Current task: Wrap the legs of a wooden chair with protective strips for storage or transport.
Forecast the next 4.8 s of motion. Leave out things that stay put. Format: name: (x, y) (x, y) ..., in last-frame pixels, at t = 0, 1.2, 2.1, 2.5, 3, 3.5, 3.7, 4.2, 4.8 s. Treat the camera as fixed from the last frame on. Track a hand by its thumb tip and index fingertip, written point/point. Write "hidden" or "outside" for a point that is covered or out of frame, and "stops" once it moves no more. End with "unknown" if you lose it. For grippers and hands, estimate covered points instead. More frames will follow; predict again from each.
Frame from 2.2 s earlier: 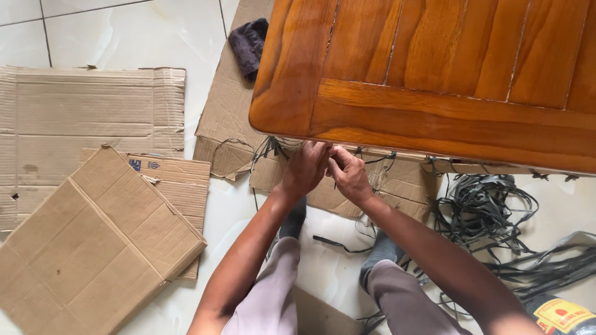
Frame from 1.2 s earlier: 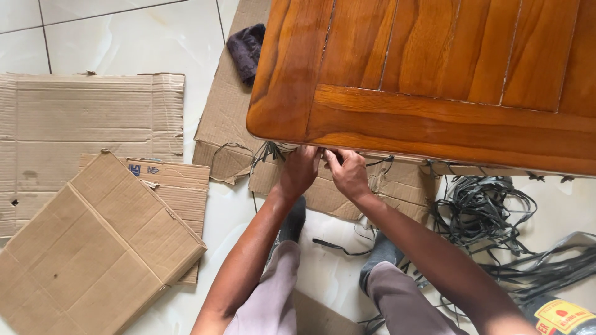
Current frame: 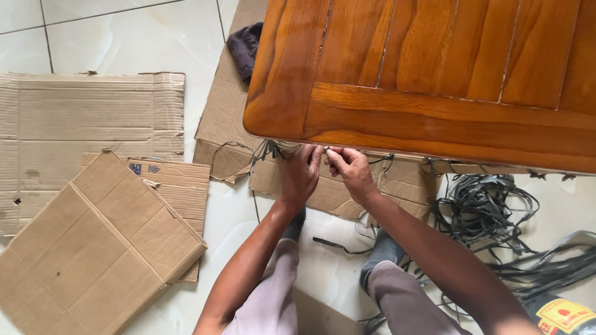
right hand: (332, 153)/(326, 153) (329, 163)/(325, 153) (328, 157)/(326, 152) (328, 149)/(323, 141) stops

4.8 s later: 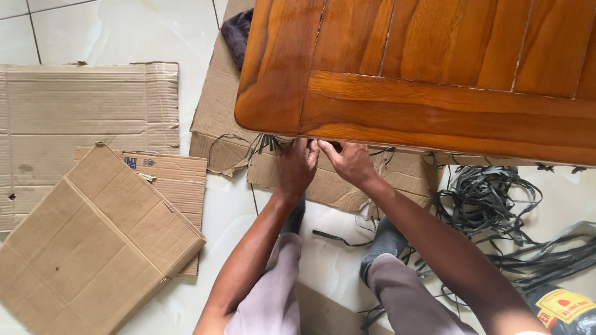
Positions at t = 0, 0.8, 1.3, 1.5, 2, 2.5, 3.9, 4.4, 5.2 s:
wooden chair: (422, 70) (422, 70) (422, 70) (422, 70) (453, 9) (453, 11) outside outside (419, 29)
black tie strip: (317, 141) (322, 147) (339, 150) (339, 150) (339, 150) (339, 150) (339, 150) (339, 150) hidden
left hand: (315, 141)/(311, 137) (313, 135)/(310, 133) (310, 138)/(309, 128) (283, 135)/(288, 124) outside outside outside outside (409, 143)/(391, 145)
right hand: (320, 143)/(320, 137) (328, 161)/(333, 161) (352, 197)/(355, 195) (391, 199)/(393, 195) (488, 87)/(559, 19) (448, 105)/(521, 20) (498, 10)/outside outside (571, 29)/outside

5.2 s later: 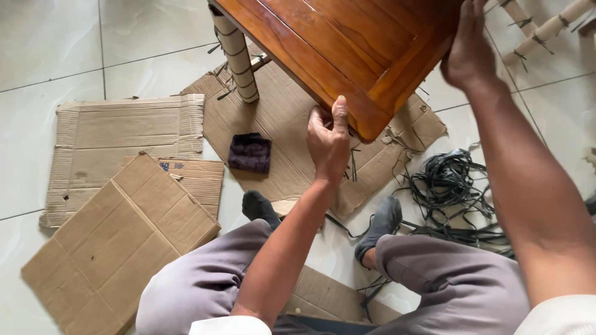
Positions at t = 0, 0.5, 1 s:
wooden chair: (349, 47) (354, 48) (370, 34)
left hand: (341, 97)/(338, 113) (354, 85)/(345, 104) (330, 30)/(308, 43)
right hand: (454, 44)/outside (439, 64)/(451, 47) (409, 89)/(427, 73)

